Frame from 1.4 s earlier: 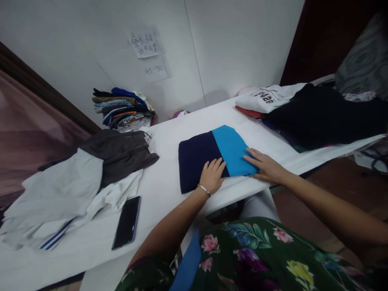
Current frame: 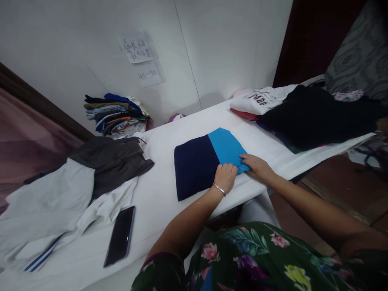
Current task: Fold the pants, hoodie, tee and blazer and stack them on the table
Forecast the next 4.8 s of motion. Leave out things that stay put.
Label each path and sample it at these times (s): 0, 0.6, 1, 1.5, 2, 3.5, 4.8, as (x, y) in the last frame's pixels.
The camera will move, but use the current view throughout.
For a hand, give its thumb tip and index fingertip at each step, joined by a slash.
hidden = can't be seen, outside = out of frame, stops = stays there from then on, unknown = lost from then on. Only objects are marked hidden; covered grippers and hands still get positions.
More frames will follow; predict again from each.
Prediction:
left hand: (233, 170)/(234, 171) (235, 174)/(235, 173) (219, 167)/(217, 163) (203, 170)/(192, 162) (205, 152)/(196, 146) (196, 147)/(187, 147) (181, 161)/(187, 165)
right hand: (245, 167)/(239, 164) (252, 172)/(242, 160) (231, 169)/(229, 156) (213, 150)/(214, 138) unknown

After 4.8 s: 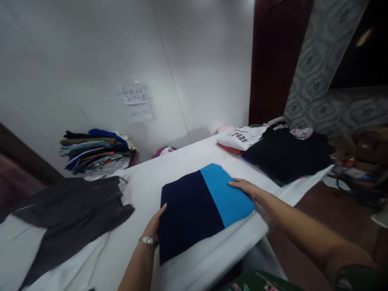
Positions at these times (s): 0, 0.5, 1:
navy and bright blue garment: (203, 207) (200, 206) (222, 185)
left hand: (171, 204)/(177, 208) (171, 205)/(173, 205) (189, 186)/(188, 183)
right hand: (228, 182)/(227, 180) (229, 186)/(223, 176) (251, 162)/(241, 147)

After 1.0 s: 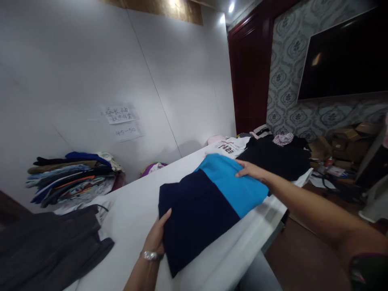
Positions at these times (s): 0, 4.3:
white hoodie with dark gray sleeves: (48, 251) outside
left hand: (175, 210)/(175, 205) outside/(4, 240)
right hand: (236, 176)/(226, 161) (216, 260)/(206, 252)

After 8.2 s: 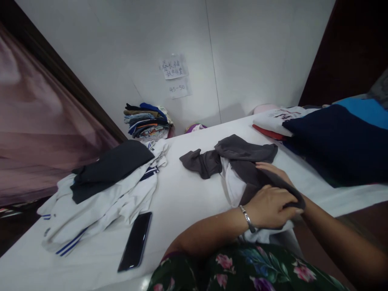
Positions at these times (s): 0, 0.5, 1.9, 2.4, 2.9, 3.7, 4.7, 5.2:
white hoodie with dark gray sleeves: (239, 174) (254, 183) (220, 169) (221, 159) (215, 179) (230, 179) (229, 185) (230, 185)
left hand: (304, 213)/(301, 208) (208, 156)/(208, 154) (154, 143)/(149, 141) (97, 127)/(82, 125) (174, 152)/(171, 149) (186, 193)/(182, 183) (185, 197)/(183, 191) (197, 151)/(195, 148)

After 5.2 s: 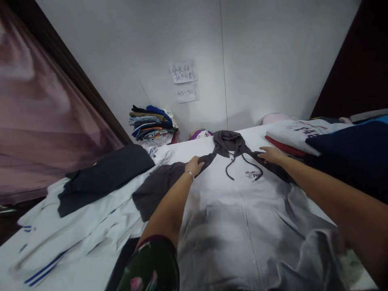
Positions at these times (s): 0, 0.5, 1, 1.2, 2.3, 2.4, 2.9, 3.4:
white hoodie with dark gray sleeves: (239, 206) (233, 198) (225, 205) (222, 202) (235, 213) (233, 213) (235, 210) (245, 218)
left hand: (204, 162)/(201, 159) (199, 144)/(197, 144) (198, 165)/(195, 158) (191, 199)/(189, 189) (176, 232)/(170, 220) (185, 230)/(180, 217) (206, 237)/(203, 224) (212, 227)/(211, 216)
right hand: (257, 155)/(260, 149) (251, 138)/(253, 138) (241, 168)/(239, 163) (258, 193)/(254, 184) (323, 206)/(313, 196) (321, 194)/(313, 184) (311, 165)/(309, 165) outside

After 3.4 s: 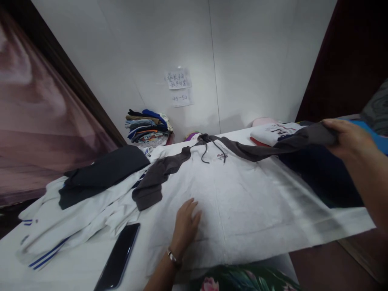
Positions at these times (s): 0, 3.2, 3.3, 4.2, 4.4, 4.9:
white hoodie with dark gray sleeves: (221, 198) (212, 190) (209, 191) (204, 199) stops
right hand: (323, 122)/(322, 122) (229, 210)/(221, 203) (224, 214)/(219, 210) (239, 224)/(234, 209) (245, 235)/(238, 217) (252, 214)/(247, 205)

